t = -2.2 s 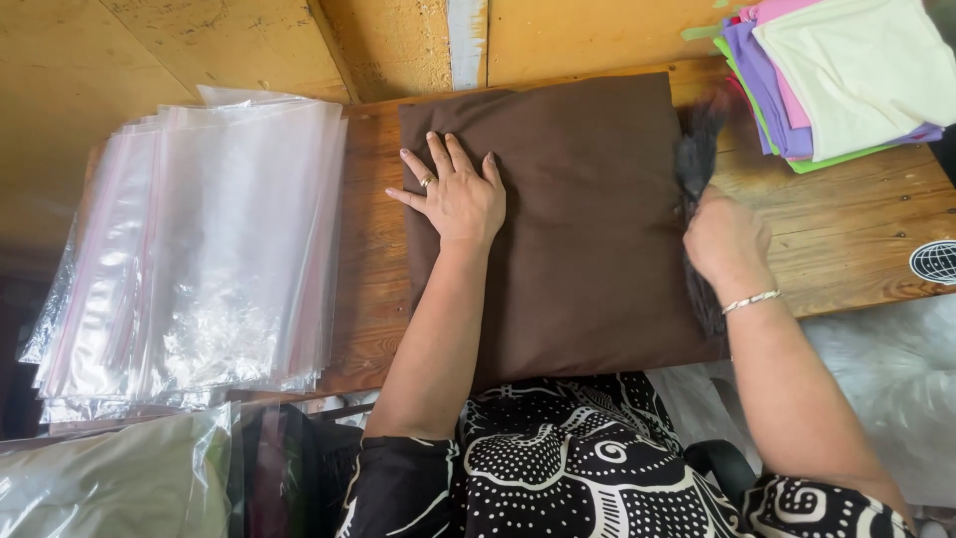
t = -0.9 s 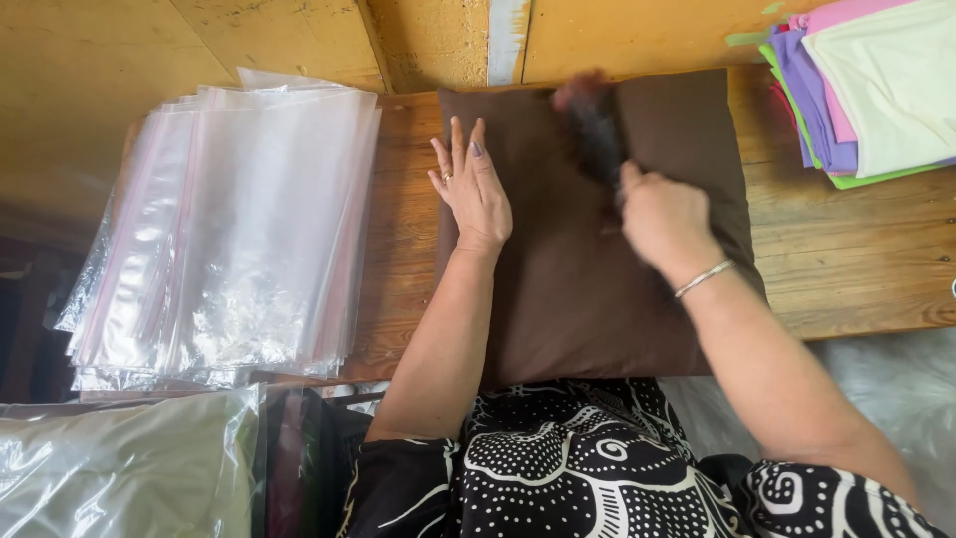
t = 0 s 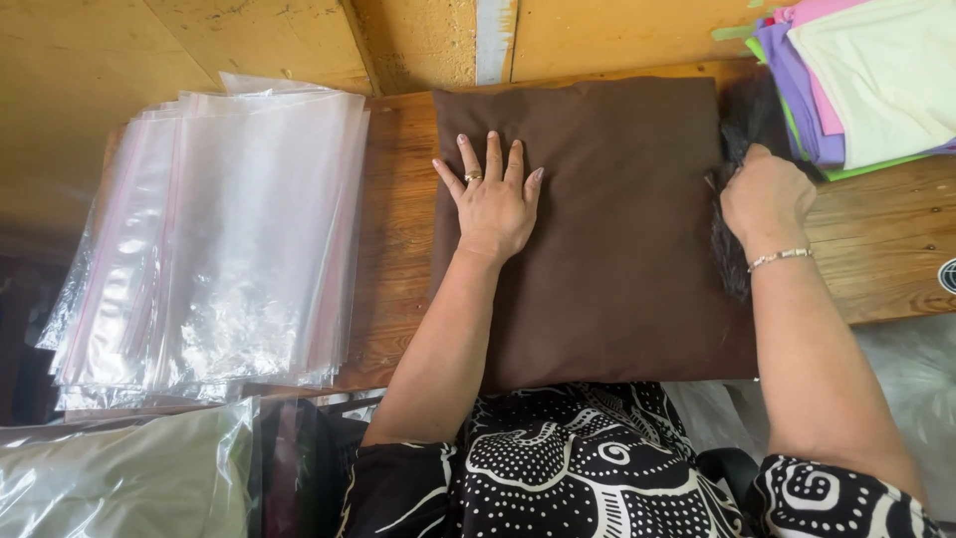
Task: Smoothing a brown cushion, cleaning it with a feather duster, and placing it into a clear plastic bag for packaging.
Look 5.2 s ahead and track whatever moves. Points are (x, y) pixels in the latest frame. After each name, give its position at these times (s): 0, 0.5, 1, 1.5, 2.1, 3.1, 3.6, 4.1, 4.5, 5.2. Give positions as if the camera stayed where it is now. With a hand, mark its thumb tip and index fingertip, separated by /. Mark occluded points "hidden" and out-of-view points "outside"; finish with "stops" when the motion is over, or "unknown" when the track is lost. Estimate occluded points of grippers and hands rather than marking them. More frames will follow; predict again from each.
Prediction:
brown cushion: (587, 232) (587, 232) (563, 247) (568, 240) (641, 283) (617, 254) (619, 255) (603, 249) (612, 257) (611, 246)
dark feather duster: (742, 187) (697, 205) (719, 239) (781, 244) (669, 226) (579, 230) (649, 232) (730, 242) (702, 145) (750, 192)
left hand: (538, 171)/(517, 144) (530, 173)/(507, 138) (624, 298)/(561, 239) (545, 303)/(583, 243) (637, 314)/(620, 230) (543, 241)/(488, 206) (577, 214)/(542, 207) (580, 240)/(544, 184) (567, 214)/(529, 199) (550, 198)/(516, 156)
right hand: (749, 178)/(750, 177) (695, 225)/(712, 195) (705, 233)/(720, 239) (777, 259)/(793, 255) (667, 235)/(677, 201) (602, 254)/(588, 229) (652, 254)/(659, 218) (721, 252)/(741, 229) (703, 164)/(721, 152) (746, 186)/(755, 154)

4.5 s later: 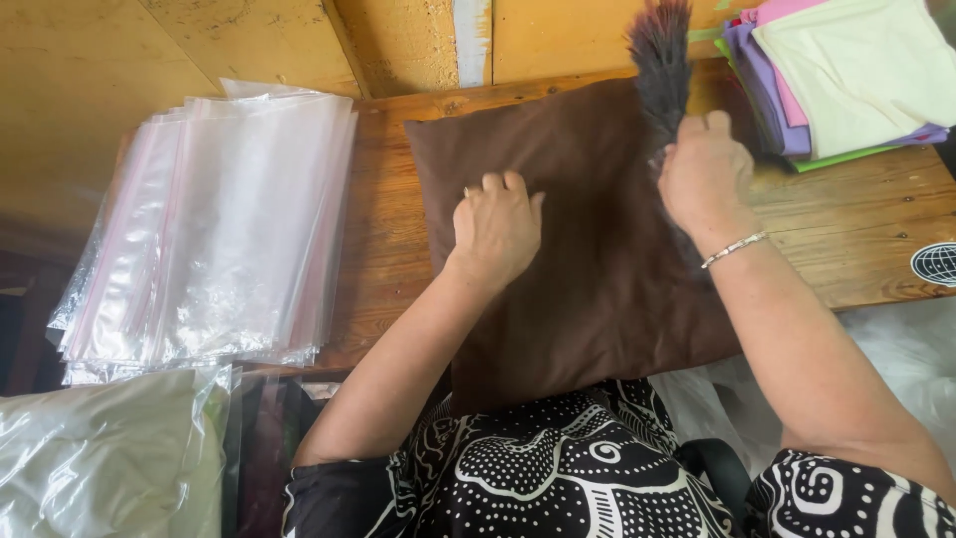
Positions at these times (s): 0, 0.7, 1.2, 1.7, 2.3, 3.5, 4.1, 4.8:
brown cushion: (583, 242) (582, 234) (591, 227) (599, 228) (608, 224) (586, 211) (597, 244) (598, 244)
dark feather duster: (669, 134) (717, 174) (702, 206) (514, 208) (624, 178) (736, 231) (586, 244) (520, 199)
left hand: (540, 202)/(506, 190) (525, 188)/(493, 150) (527, 186)/(495, 148) (596, 293)/(577, 233) (584, 248)/(561, 192) (570, 287)/(555, 220) (620, 320)/(614, 262) (612, 319)/(607, 250)
right hand: (671, 153)/(688, 141) (715, 174)/(723, 143) (704, 231)/(719, 188) (529, 233)/(512, 190) (637, 187)/(646, 142) (727, 231)/(754, 216) (639, 261)/(614, 235) (549, 210)/(523, 196)

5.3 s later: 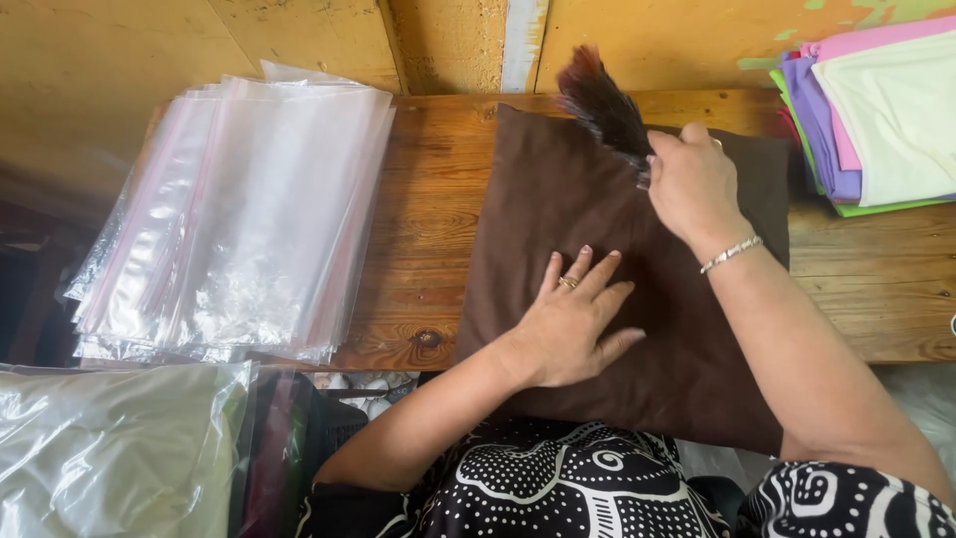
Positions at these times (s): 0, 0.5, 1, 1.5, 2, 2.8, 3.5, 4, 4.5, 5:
brown cushion: (630, 276) (640, 273) (625, 234) (628, 234) (603, 258) (619, 252) (634, 238) (634, 244) (630, 255) (629, 254)
dark feather duster: (645, 157) (810, 230) (627, 259) (809, 238) (823, 210) (823, 210) (823, 210) (828, 217) (647, 237) (551, 255)
left hand: (638, 339)/(630, 287) (597, 272)/(575, 210) (578, 251)/(550, 198) (589, 254)/(559, 196) (602, 201)/(595, 157) (614, 284)/(592, 212) (569, 239)/(553, 185) (619, 321)/(591, 235) (604, 306)/(595, 247) (630, 304)/(593, 273)
right hand: (654, 159)/(650, 140) (816, 247)/(813, 237) (622, 279)/(615, 247) (814, 243)/(816, 241) (643, 181)/(663, 136) (693, 178)/(727, 137) (689, 227)/(717, 185) (834, 258)/(850, 254) (689, 253)/(675, 237) (594, 267)/(571, 252)

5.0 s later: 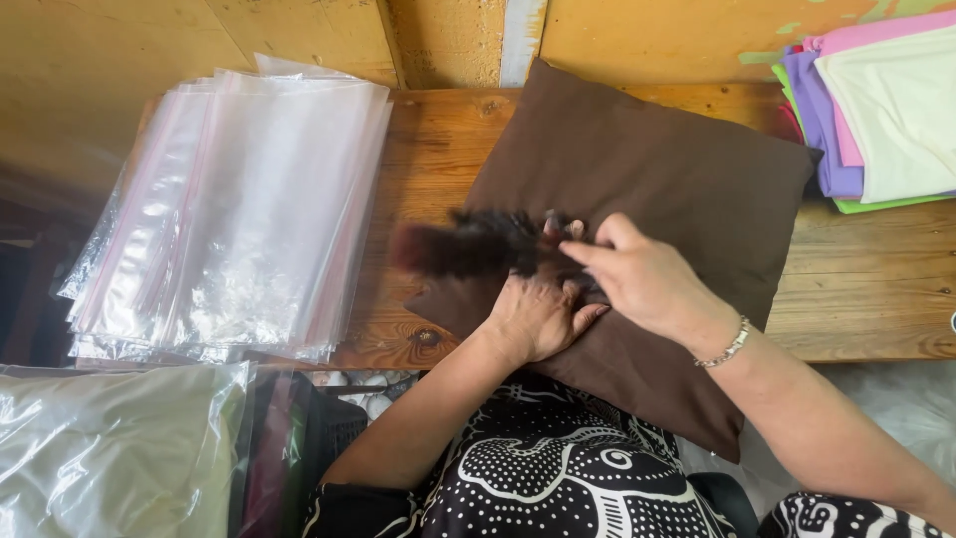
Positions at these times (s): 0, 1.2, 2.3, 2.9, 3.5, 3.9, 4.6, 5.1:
brown cushion: (627, 254) (603, 250) (626, 248) (637, 242) (576, 252) stops
dark feather duster: (550, 257) (638, 242) (739, 101) stops
clear plastic zip bag: (287, 218) (287, 218) (287, 218) (287, 218) (287, 218) (296, 194) (295, 208) (370, 195)
left hand: (627, 305)/(591, 272) (586, 249)/(535, 239) (525, 226)/(510, 171) (591, 259)/(571, 197) (312, 171)/(292, 169) (311, 196)/(261, 199) (398, 212)/(379, 205) (443, 211)/(430, 183)
right hand: (592, 267)/(569, 252) (685, 270)/(665, 239) (745, 217)/(744, 191) (667, 250)/(683, 201) (627, 262)/(646, 209) (491, 221)/(479, 176) (387, 145)/(394, 145) (463, 177)/(451, 172)

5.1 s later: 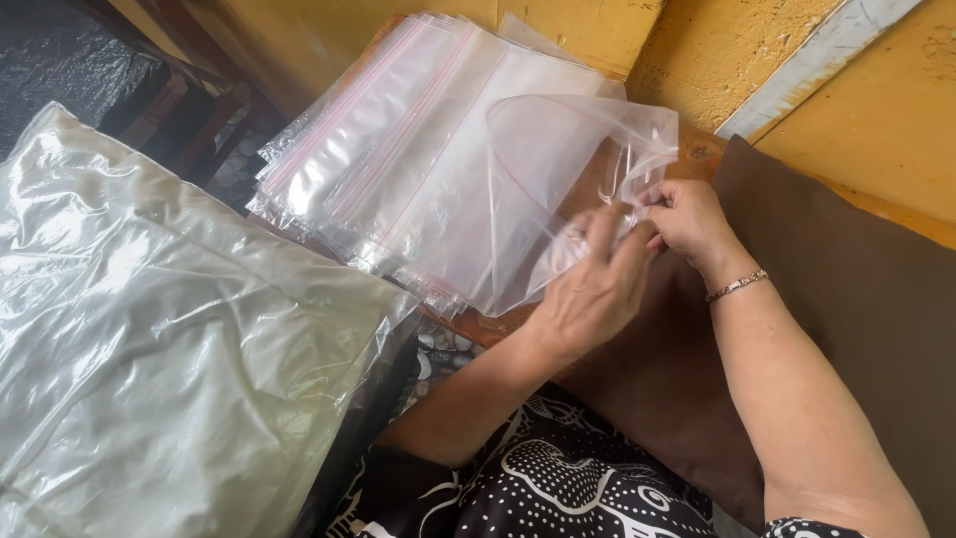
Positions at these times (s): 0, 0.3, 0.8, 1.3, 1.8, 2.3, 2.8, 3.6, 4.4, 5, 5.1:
clear plastic zip bag: (568, 194) (590, 192) (656, 191) (685, 227) (695, 242) (791, 283) (801, 278) (831, 264) (676, 280) (680, 260) (674, 258)
left hand: (652, 247)/(651, 215) (577, 199)/(503, 130) (676, 291)/(646, 217) (679, 222)/(670, 208) (561, 224)/(574, 202) (554, 225)/(563, 198) (639, 237)/(622, 210) (785, 191)/(823, 181) (799, 372)/(771, 289) (711, 273)/(736, 276) (698, 289)/(716, 290)
right hand: (646, 212)/(635, 201) (655, 213)/(652, 207) (805, 144)/(723, 181) (720, 226)/(717, 224) (795, 235)/(791, 240) outside unknown

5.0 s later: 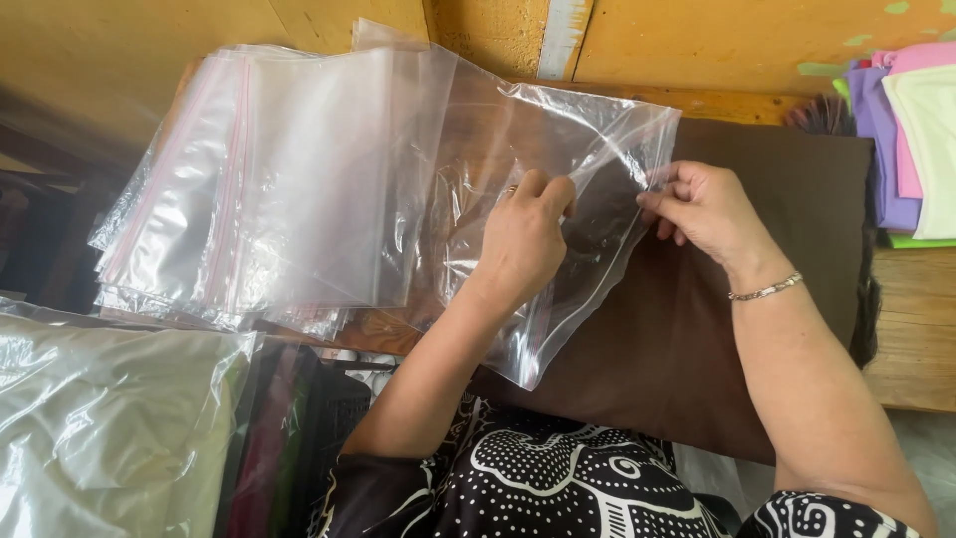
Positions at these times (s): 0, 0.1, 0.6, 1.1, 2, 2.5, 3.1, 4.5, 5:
brown cushion: (695, 284) (695, 284) (687, 274) (689, 291) (713, 258) (698, 280) (684, 269) (687, 241) (636, 218)
clear plastic zip bag: (515, 209) (506, 210) (484, 218) (477, 205) (467, 205) (464, 202) (509, 178) (481, 176) (495, 180)
left hand: (541, 212)/(560, 207) (536, 230)/(552, 225) (605, 305)/(563, 240) (610, 301)/(564, 240) (573, 240)/(576, 197) (524, 249)/(574, 153) (616, 269)/(689, 212) (644, 226)/(635, 174) (684, 228)/(674, 154)
right hand: (643, 197)/(646, 180) (664, 177)/(665, 155) (690, 185)/(703, 148) (643, 374)/(683, 297) (774, 262)/(717, 210) (672, 273)/(621, 254) (655, 252)/(643, 257) (778, 233)/(848, 161) (719, 306)/(737, 263)

